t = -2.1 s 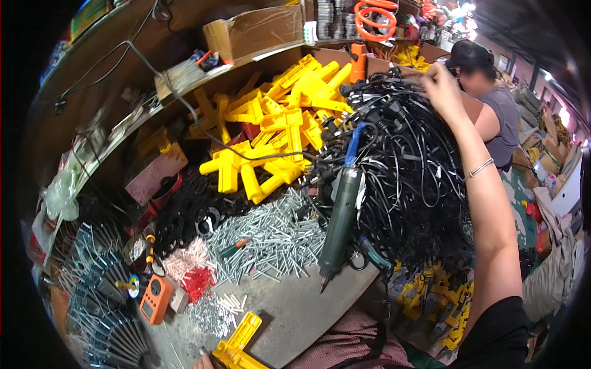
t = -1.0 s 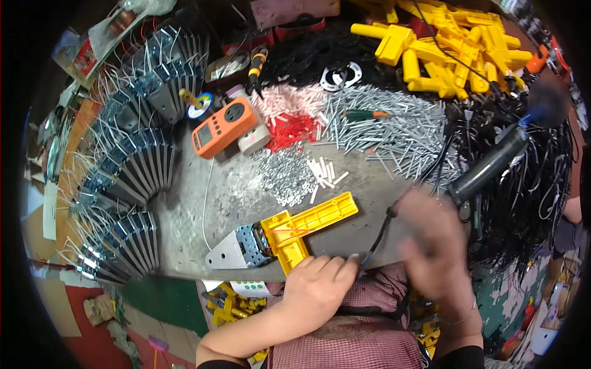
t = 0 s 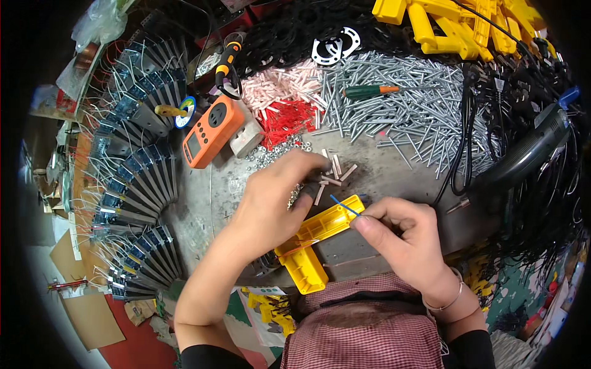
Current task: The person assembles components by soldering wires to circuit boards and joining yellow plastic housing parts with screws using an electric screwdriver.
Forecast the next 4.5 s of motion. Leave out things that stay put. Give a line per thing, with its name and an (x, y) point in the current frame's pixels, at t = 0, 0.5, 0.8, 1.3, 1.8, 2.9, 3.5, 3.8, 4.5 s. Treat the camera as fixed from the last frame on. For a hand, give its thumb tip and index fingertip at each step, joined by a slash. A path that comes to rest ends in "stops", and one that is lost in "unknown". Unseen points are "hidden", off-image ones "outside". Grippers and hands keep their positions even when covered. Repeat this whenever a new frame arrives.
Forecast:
black power cord: (457, 171) (456, 167) (457, 166) (456, 164) (457, 159) (454, 174) (452, 172) (450, 177) (441, 172)
small white insulating sleeve: hidden (303, 205) (305, 208) (355, 215) (406, 221) (391, 222) hidden hidden hidden
small white insulating sleeve: hidden hidden hidden hidden hidden (309, 217) (353, 233) hidden hidden
left hand: (306, 194)/(323, 167) (317, 217)/(294, 165) (314, 216)/(293, 173) (342, 259)/(364, 223) (328, 181)/(358, 153) (306, 228)/(299, 180) (337, 239)/(311, 191) (330, 273)/(348, 250) (299, 307)/(294, 270)
right hand: (359, 224)/(358, 225) (350, 232)/(350, 231) (349, 237)/(350, 235) (336, 258)/(349, 209) (378, 225)/(377, 227) (349, 225)/(352, 225) (369, 241)/(370, 226) (347, 261)/(355, 245) (330, 299)/(333, 290)

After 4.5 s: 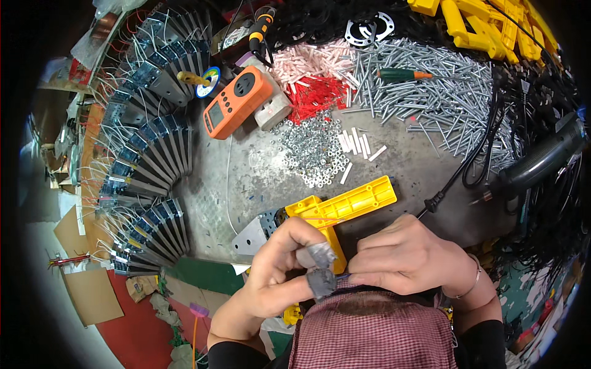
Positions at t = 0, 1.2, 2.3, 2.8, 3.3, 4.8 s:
black power cord: (476, 159) (486, 146) (454, 162) (445, 163) (437, 172) (441, 161)
indicator light with red leads: hidden hidden (321, 207) (290, 225) (322, 231) hidden
left hand: (321, 290)/(320, 249) (312, 132)/(328, 106) (316, 232)/(282, 204) (275, 231)/(263, 192) (307, 237)/(295, 188) (319, 237)/(311, 200)
right hand: (354, 283)/(357, 273) (386, 221)/(393, 215) (363, 211)/(369, 209) (346, 235)/(335, 228) (352, 239)/(333, 224) (339, 225)/(337, 217)

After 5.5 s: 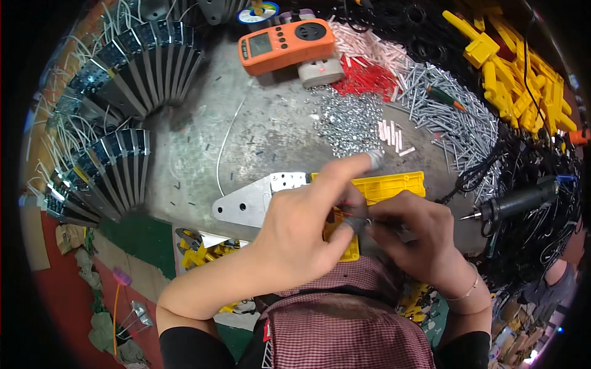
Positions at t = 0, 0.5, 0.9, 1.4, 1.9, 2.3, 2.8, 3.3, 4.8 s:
indicator light with red leads: (344, 207) (349, 214) (353, 215) (354, 212) (357, 227) (355, 223) (357, 229) (354, 233) (360, 238)
left hand: (350, 223)/(366, 170) (350, 223)/(365, 171) (336, 201)/(336, 139) (340, 201)/(351, 140) (336, 200)/(353, 150) (335, 204)/(358, 153) (340, 210)/(358, 159) (340, 211)/(362, 155) (344, 219)/(384, 168)
right hand: (373, 223)/(377, 213) (372, 232)/(384, 221) (381, 201)/(385, 184) (353, 216)/(363, 203) (382, 203)/(382, 192) (379, 200)/(381, 196) (386, 212)/(381, 202) (372, 214)/(369, 207) (374, 213)/(374, 215)

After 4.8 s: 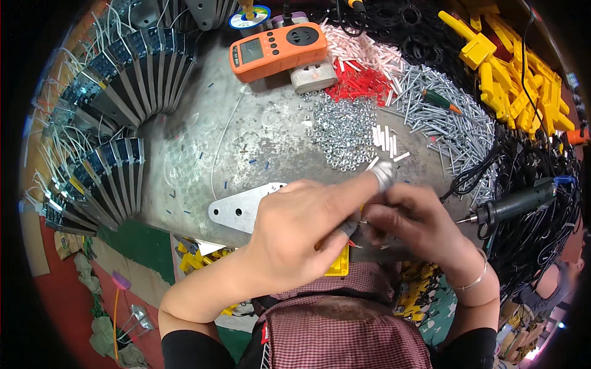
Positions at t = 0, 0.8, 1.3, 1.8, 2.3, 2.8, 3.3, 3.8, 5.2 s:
black power cord: (466, 181) (458, 184) (463, 179) (427, 221) stops
black and orange soldering iron: (356, 5) (356, 5) (356, 5) (356, 5) (356, 5) (356, 5) (356, 5) (356, 5) (513, 159)
solder wire: (222, 140) (222, 140) (212, 155) (229, 145) (250, 155) (265, 104) (187, 128) (146, 150) (160, 161)
left hand: (336, 224)/(374, 173) (173, 205)/(191, 177) (204, 247)/(202, 236) (185, 219)/(161, 194) (235, 229)/(179, 114) (199, 149)/(196, 114) (96, 248)/(85, 232) unknown
right hand: (366, 217)/(366, 219) (390, 205)/(390, 209) (397, 213)/(396, 208) (405, 115)/(405, 110) (214, 182)/(208, 162) (241, 9)/outside outside outside (540, 143)/(517, 124)

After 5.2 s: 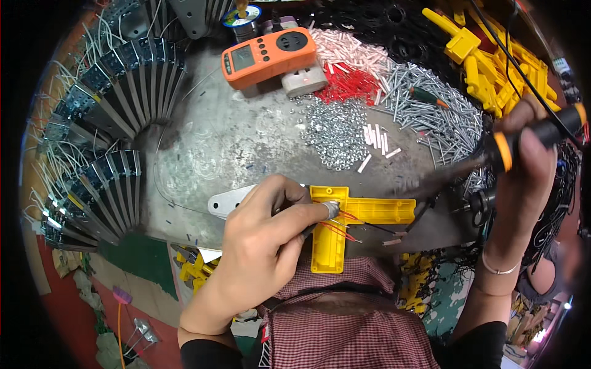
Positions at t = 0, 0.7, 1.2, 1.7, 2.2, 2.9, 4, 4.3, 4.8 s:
black power cord: (423, 210) (423, 210) (423, 210) (423, 210) (423, 210) (423, 210) (456, 179) stops
yellow housing with metal heating plate: (325, 210) (325, 210) (325, 210) (335, 223) (333, 224) (316, 207) (326, 205) (324, 203) (330, 220)
black and orange soldering iron: (501, 152) (482, 180) (485, 181) (480, 203) (478, 206) (492, 79) (352, 15) stops
solder wire: (157, 175) (153, 189) (152, 193) (161, 196) (159, 200) hidden (166, 166) stops
small white insulating sleeve: (392, 243) (392, 243) (392, 243) (392, 243) (392, 243) (392, 243) (380, 222) (377, 217) (365, 232)
left hand: (287, 232)/(319, 210) (319, 213)/(344, 188) (308, 217)/(333, 188) (311, 241)/(340, 208) (321, 238)/(347, 212) (340, 249)/(359, 237) (332, 233)/(343, 217) (325, 232)/(336, 213) (329, 211)/(336, 183)
right hand: (525, 137)/(503, 119) (503, 156)/(480, 152) (506, 162)/(484, 152) (502, 189)/(487, 178) (502, 188)/(482, 170) (504, 69)/(490, 63) (381, 240)/(385, 224) (383, 226)/(389, 214) (387, 226)/(392, 222)

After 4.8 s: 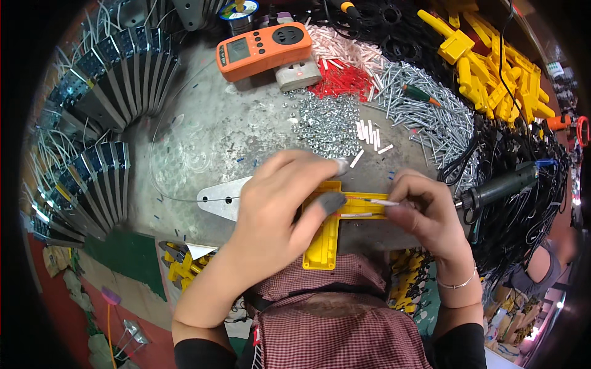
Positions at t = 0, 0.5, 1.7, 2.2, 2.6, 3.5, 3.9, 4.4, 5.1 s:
black power cord: (451, 172) (455, 165) (466, 153) (452, 158) (448, 99) (413, 210) (432, 196) (415, 210) (403, 210)
yellow housing with metal heating plate: (323, 208) (330, 207) (326, 205) (328, 201) (330, 112) (308, 204) (305, 202) (307, 204) (309, 197)
small white insulating sleeve: (382, 202) (357, 208) (329, 227) hidden hidden hidden hidden hidden hidden
indicator light with red leads: hidden hidden hidden hidden hidden (315, 210) (318, 204) (319, 205) (318, 196)
left hand: (322, 199)/(330, 169) (323, 212)/(339, 192) (308, 220)/(313, 214) (317, 217)/(329, 190) (466, 181)/(463, 135) (329, 267)/(348, 225) (328, 260)/(334, 218) (324, 238)/(346, 216) (319, 236)/(342, 208)
right hand: (381, 217)/(386, 212) (365, 219)/(367, 204) (535, 206)/(490, 203) (424, 161)/(383, 212) (357, 131)/(333, 121) (437, 203)/(431, 183) (412, 231)/(421, 209) (405, 222)/(412, 205) (407, 218)/(408, 208)

